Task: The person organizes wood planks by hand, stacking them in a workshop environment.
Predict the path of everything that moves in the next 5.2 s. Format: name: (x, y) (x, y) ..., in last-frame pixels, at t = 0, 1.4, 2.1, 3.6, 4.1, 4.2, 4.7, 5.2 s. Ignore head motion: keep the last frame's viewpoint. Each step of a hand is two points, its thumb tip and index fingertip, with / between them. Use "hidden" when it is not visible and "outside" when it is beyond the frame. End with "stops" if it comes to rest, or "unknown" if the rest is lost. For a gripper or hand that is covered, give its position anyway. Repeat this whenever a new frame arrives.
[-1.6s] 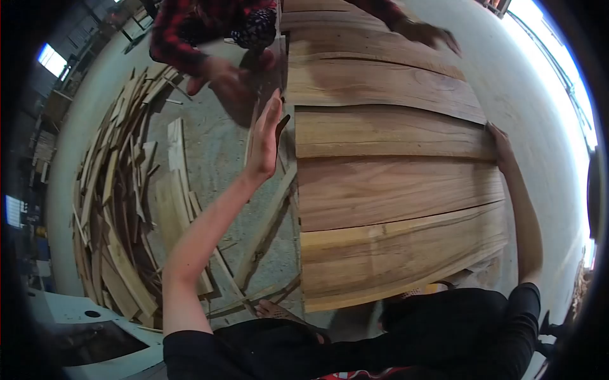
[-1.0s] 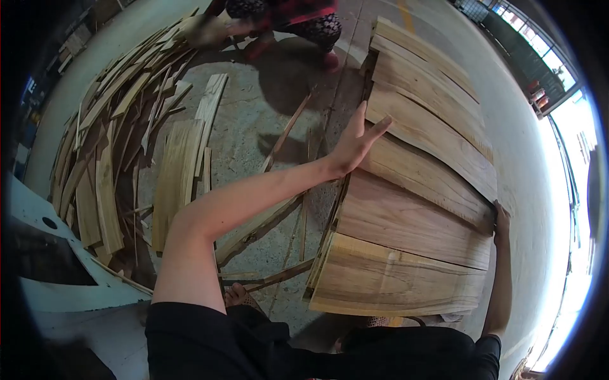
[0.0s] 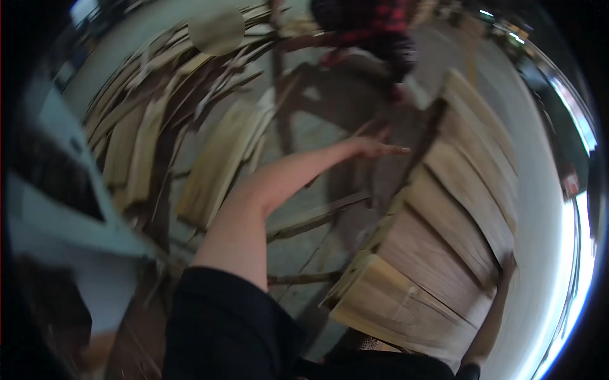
wide plank with an orange edge: (217, 163) (441, 230) (425, 278) (439, 283) stops
pale plank with a knot: (257, 128) (257, 128) (257, 128) (270, 120) (365, 129) (398, 206) (421, 348) (418, 336)
left hand: (395, 149)/(382, 127) (366, 273)/(415, 189) (393, 305)/(435, 269) (271, 142)/(258, 144) (308, 203)/(304, 163) (346, 241)/(367, 194) (359, 348)/(409, 330) (359, 330)/(405, 310)
right hand: (507, 254)/(510, 252) (431, 279)/(433, 259) (431, 328)/(454, 298) (403, 306)/(424, 276) (471, 296)/(498, 284) (467, 299)/(486, 289) (417, 366)/(430, 343) (418, 362)/(433, 333)

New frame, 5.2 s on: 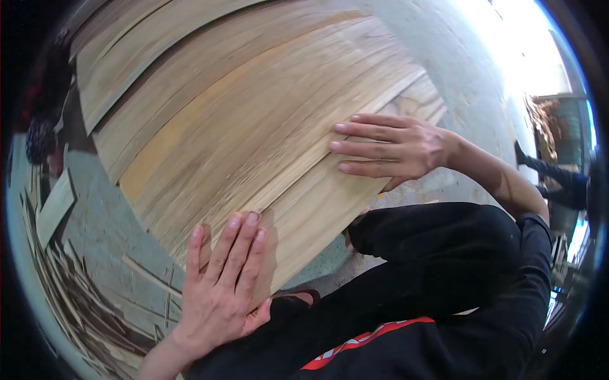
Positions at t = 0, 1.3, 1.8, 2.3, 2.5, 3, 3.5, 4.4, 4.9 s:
wide tan grained plank: hidden hidden hidden hidden (143, 342) (150, 313) (178, 298) (201, 110) (221, 83)
narrow yellowish plank: hidden hidden hidden hidden hidden (183, 301) (204, 281) stops

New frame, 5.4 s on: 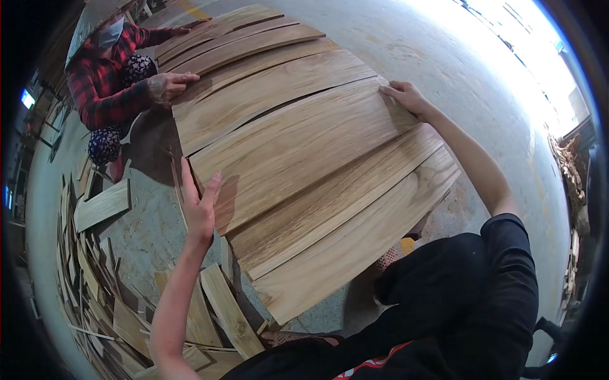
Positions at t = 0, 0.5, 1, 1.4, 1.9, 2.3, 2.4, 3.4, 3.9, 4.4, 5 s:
wide tan grained plank: (300, 150) (286, 147) (285, 152) stops
narrow yellowish plank: (228, 309) (228, 309) (228, 309) (228, 309) (233, 319) (186, 279) (173, 244) (307, 224) (340, 208) (306, 219) (306, 219)
left hand: (216, 175)/(187, 156) (183, 179)/(187, 158) (196, 223)/(200, 204) (194, 234)/(224, 209) (248, 323)/(213, 318) (216, 311)/(171, 303) (202, 288)/(151, 260) (288, 282)/(255, 219) (298, 292)/(284, 242) (164, 245)/(172, 239) (214, 314)/(166, 307)
right hand: (382, 87)/(386, 92) (382, 87)/(382, 95) (413, 94)/(402, 110) (422, 100)/(417, 106) (423, 97)/(418, 88) (393, 75)/(391, 72) (374, 61)/(375, 38) (395, 196)/(381, 158) (421, 121)/(423, 132) (437, 104)/(436, 103) (362, 158)/(341, 113)

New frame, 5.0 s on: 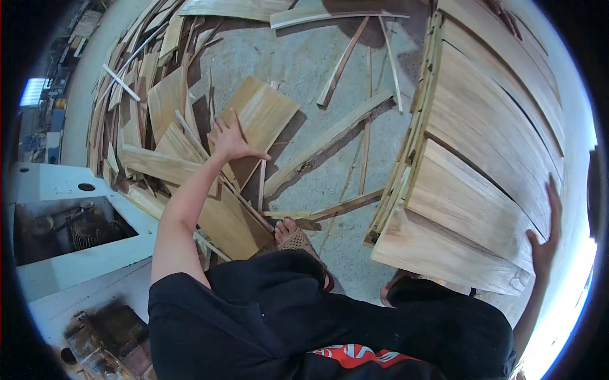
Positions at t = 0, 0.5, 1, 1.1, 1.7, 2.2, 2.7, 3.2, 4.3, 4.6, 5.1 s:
wide golden cracked plank: (252, 128) (252, 136) (209, 90) (208, 42) outside (483, 202) (447, 223) (470, 243) (466, 240) (460, 243) (460, 243)
narrow orange and cream plank: hidden hidden hidden hidden (509, 136) (538, 167) (562, 202) (562, 202) (558, 246) (567, 249) (483, 96)
left hand: (266, 158)/(228, 110) (246, 112)/(234, 117) (170, 41)/(182, 34) (143, 4)/outside unknown
right hand: (531, 225)/(550, 185) (508, 233)/(528, 194) (473, 262)/(499, 215) (475, 259)/(501, 215) (552, 157)/(552, 134) (586, 236)/(577, 211) (547, 262)/(545, 260) (542, 262)/(531, 261) (554, 255)/(557, 252) unknown

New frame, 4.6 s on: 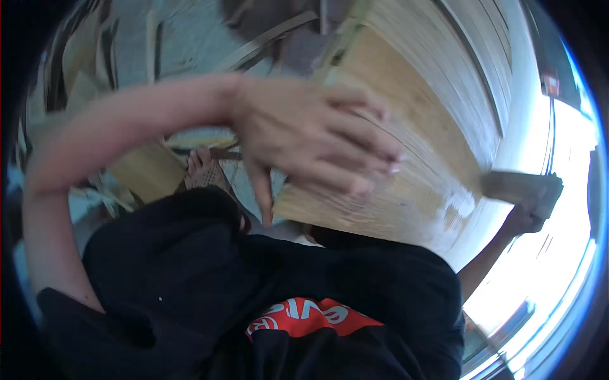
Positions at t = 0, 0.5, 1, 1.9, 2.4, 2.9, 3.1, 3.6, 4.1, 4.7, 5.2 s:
narrow orange and cream plank: (519, 188) (438, 14) (465, 68) (443, 72) (444, 49) stops
narrow pinkish plank: (76, 126) (76, 126) (66, 132) outside (441, 91) (439, 82) (444, 93) (439, 99) (432, 85) stops
wide olive-tan plank: (138, 161) (138, 161) (138, 161) (138, 161) (138, 161) (138, 161) (138, 161) (138, 161) (138, 161) (126, 139) (98, 100)
left hand: (300, 203)/(365, 184) (124, 136)/(149, 78) (89, 135)/(92, 103) (436, 45)/outside (474, 154)/(495, 111) outside outside outside (120, 37)/(102, 48) (96, 120)/(112, 121) (82, 70)/(73, 85)
right hand: (537, 186)/(551, 180) (411, 23)/outside (432, 43)/(463, 7) (452, 78)/(469, 46) (468, 166)/(504, 121) (473, 167)/(489, 149) (498, 165)/(503, 160) (500, 167)/(494, 154) (506, 173)/(499, 160) (511, 153)/(506, 145) (527, 116)/(520, 107)

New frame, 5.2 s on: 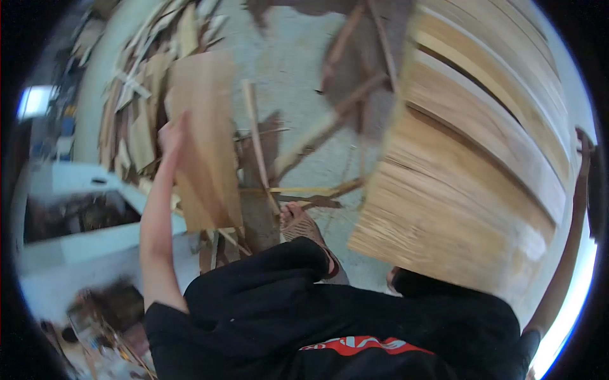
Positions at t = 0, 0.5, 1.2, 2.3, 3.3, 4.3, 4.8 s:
wide olive-tan plank: (205, 142) (225, 143) (256, 123) (256, 123) (256, 123) (256, 123) hidden
wide light beige plank: hidden hidden hidden (500, 170) (469, 201) stops
left hand: (188, 114)/(179, 124) (221, 116)/(219, 126) (152, 134)/(137, 132) (358, 276)/(503, 110) (437, 224)/(443, 96) (269, 128)/(260, 116) (365, 101)/(358, 88)
right hand: (584, 138)/(577, 130) (572, 131)/(567, 117) (331, 228)/(328, 220) (520, 300)/(555, 298) (559, 246)/(564, 242) (534, 271)/(549, 266) (498, 233)/(517, 227)

